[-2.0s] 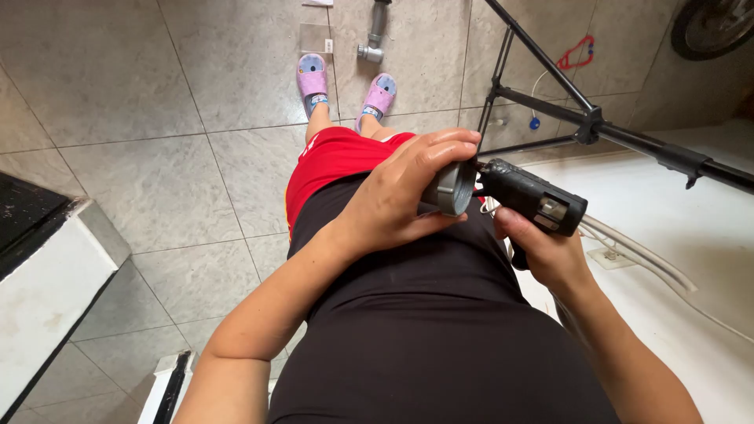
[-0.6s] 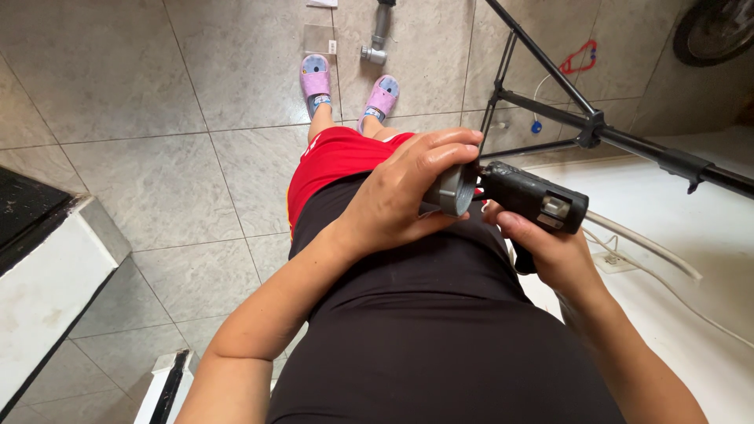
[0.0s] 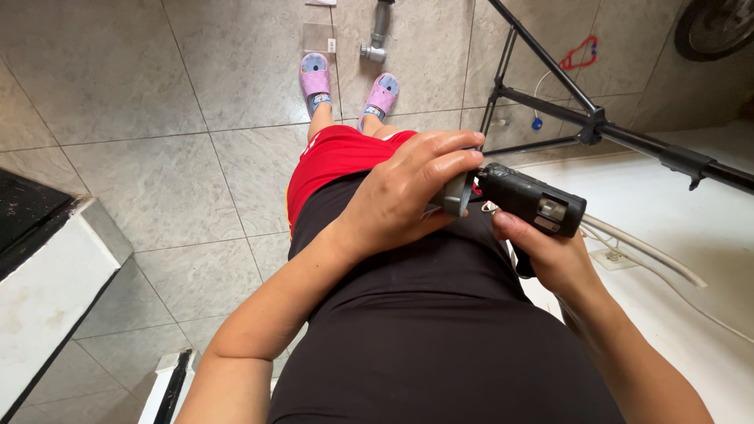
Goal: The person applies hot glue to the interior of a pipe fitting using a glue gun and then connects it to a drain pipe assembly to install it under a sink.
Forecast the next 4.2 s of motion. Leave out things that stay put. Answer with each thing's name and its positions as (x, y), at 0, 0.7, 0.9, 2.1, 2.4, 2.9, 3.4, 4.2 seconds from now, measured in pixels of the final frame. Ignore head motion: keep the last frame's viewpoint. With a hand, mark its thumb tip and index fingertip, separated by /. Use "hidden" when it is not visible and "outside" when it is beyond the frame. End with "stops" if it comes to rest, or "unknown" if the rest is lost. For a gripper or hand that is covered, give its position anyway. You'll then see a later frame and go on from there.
right hand: (499, 219)/(496, 211) (500, 226)/(497, 220) (498, 225)/(495, 220) (498, 226)/(497, 225) (499, 226)/(498, 229) (505, 224)/(501, 218) (505, 225)/(500, 219) (501, 235)/(502, 237)

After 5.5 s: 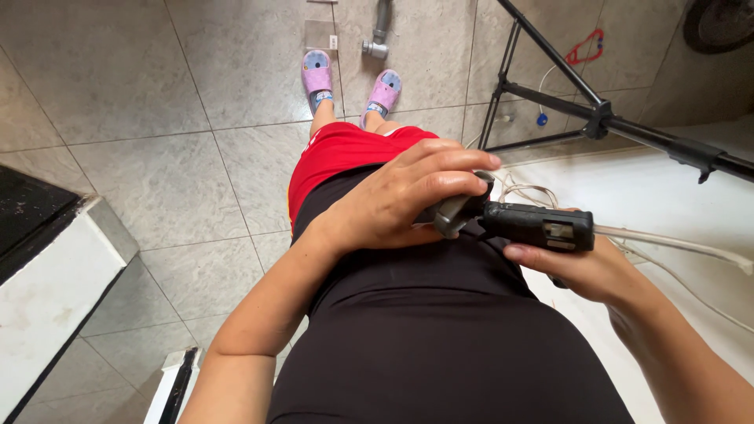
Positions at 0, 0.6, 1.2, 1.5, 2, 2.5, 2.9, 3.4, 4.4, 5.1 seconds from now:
gray plastic pipe fitting: (457, 208) (475, 188) (479, 190) (481, 192) (484, 190) (482, 185) (481, 184) (479, 182) (485, 175) (483, 169)
black hot glue gun: (536, 226) (548, 212) (550, 221) (557, 218) (553, 220) (553, 219) (548, 222) (554, 219) (556, 217) (547, 216)
left hand: (454, 226)/(480, 186) (468, 213)/(502, 167) (474, 217)/(505, 169) (479, 217)/(510, 169) (481, 216)/(511, 168) (483, 212)/(508, 162) (480, 214)/(507, 162) (479, 209)/(504, 159) (482, 205)/(509, 151) (477, 202)/(506, 144)
right hand: (510, 251)/(516, 253) (519, 237)/(527, 238) (520, 246)/(519, 241) (527, 241)/(528, 240) (521, 244)/(530, 249) (522, 243)/(527, 245) (514, 246)/(525, 246) (523, 244)/(517, 225) (521, 241)/(520, 228) (514, 247)/(508, 236)

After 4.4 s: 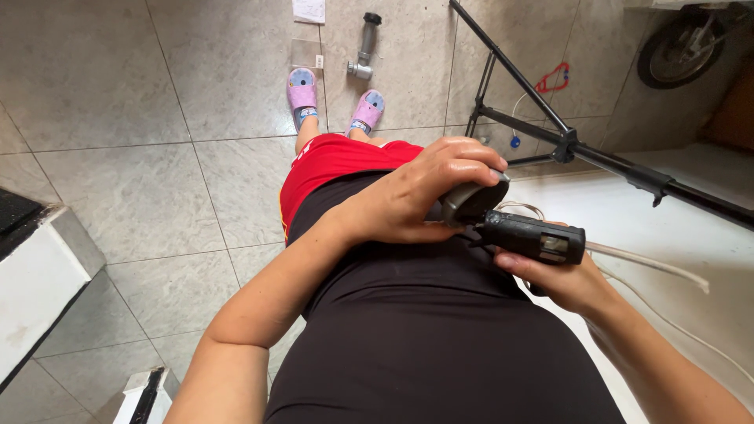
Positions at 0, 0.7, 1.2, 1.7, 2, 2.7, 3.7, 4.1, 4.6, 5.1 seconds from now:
gray plastic pipe fitting: (470, 199) (468, 193) (469, 191) (466, 187) (466, 186) (463, 184) (451, 199) stops
black hot glue gun: (531, 237) (523, 236) (521, 236) (520, 233) (521, 232) (514, 236) (500, 245) stops
left hand: (467, 225)/(493, 178) (461, 223)/(490, 172) (463, 224)/(488, 168) (463, 221)/(483, 164) (461, 220)/(482, 163) (454, 218)/(479, 162) (442, 238)/(464, 181) stops
right hand: (500, 259)/(499, 247) (494, 265)/(489, 254) (489, 259)/(492, 256) (489, 260)/(482, 245) (485, 256)/(483, 248) (479, 258)/(476, 247) (471, 264)/(474, 262) (470, 265)/(463, 252) (469, 262)/(465, 261) (469, 263)/(471, 270)

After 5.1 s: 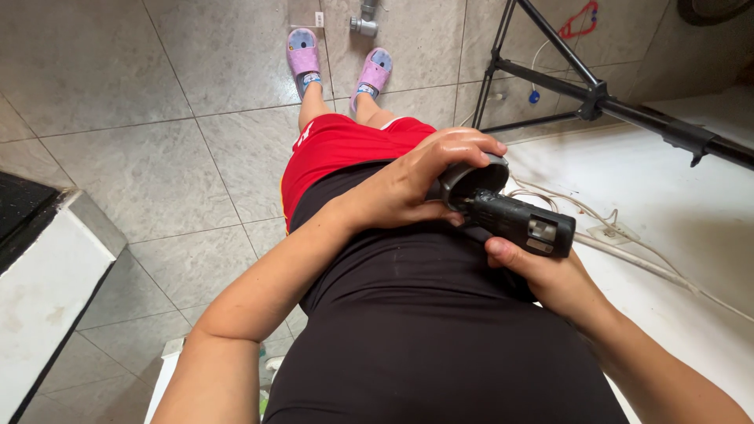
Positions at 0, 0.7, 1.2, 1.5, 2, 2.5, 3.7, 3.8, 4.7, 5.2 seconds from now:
gray plastic pipe fitting: (470, 181) (468, 179) (466, 178) (468, 177) (471, 184) (468, 181) (472, 177) (472, 177) (473, 166) (471, 165)
black hot glue gun: (522, 224) (524, 227) (533, 229) (528, 230) (530, 219) (533, 215) (532, 223) (533, 224) (535, 217) (538, 211)
left hand: (464, 222)/(485, 160) (465, 223)/(482, 159) (463, 220)/(478, 156) (465, 219)/(481, 154) (464, 223)/(486, 168) (459, 218)/(484, 160) (463, 223)/(489, 151) (465, 223)/(482, 151) (448, 201)/(481, 133) (446, 202)/(480, 129)
right hand: (492, 244)/(493, 251) (496, 247)/(492, 254) (500, 242)/(506, 248) (499, 250)/(503, 256) (511, 244)/(505, 246) (517, 239)/(513, 249) (511, 255)/(518, 246) (505, 254)/(523, 247) (514, 249)/(512, 238) (530, 241)/(508, 238)

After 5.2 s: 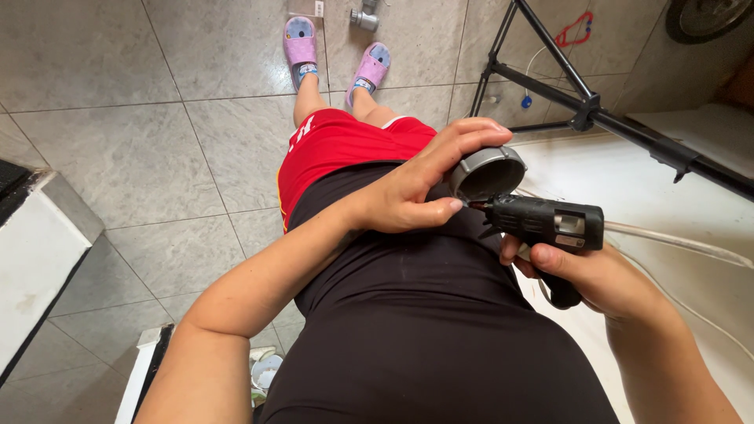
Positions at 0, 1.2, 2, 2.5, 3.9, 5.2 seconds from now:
gray plastic pipe fitting: (484, 175) (453, 205) (462, 209) (461, 209) (457, 196) (460, 193)
black hot glue gun: (543, 223) (538, 223) (539, 224) (537, 226) (535, 209) (536, 207)
left hand: (457, 211)/(495, 140) (442, 148)/(473, 191) (461, 151)/(477, 197) (462, 151)/(474, 208) (461, 150)/(472, 184) (470, 149)/(475, 171)
right hand: (535, 251)/(511, 247) (510, 245)/(512, 233) (511, 240)/(526, 233) (505, 242)/(516, 236) (501, 226)/(505, 217) (501, 227)/(502, 212)

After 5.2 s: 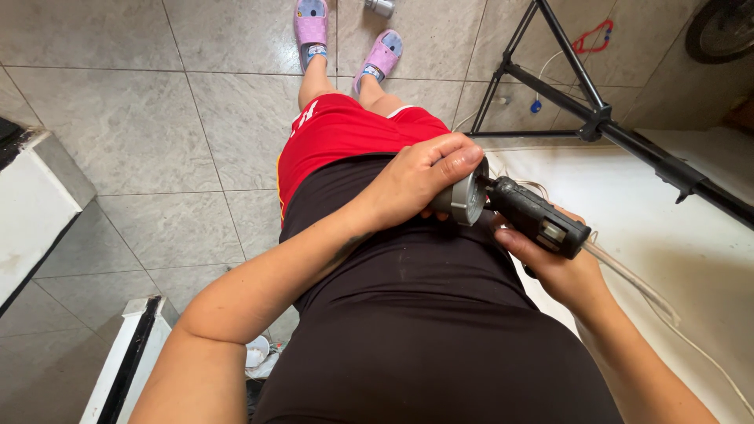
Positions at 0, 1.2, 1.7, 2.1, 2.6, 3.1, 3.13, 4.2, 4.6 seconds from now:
gray plastic pipe fitting: (461, 196) (465, 205) (462, 209) stops
black hot glue gun: (536, 217) (541, 229) (540, 234) (537, 236) stops
left hand: (476, 151)/(478, 174) (479, 168)/(480, 180) (478, 179)/(479, 181) (479, 184)/(480, 182) (480, 190)/(481, 183) (481, 194)/(483, 185) (481, 194)/(483, 185) (475, 193)/(478, 183) (476, 187)/(480, 178)
right hand: (498, 234)/(501, 218) (503, 247)/(506, 231) (505, 249)/(509, 234) (501, 250)/(505, 233) (503, 257)/(505, 240) stops

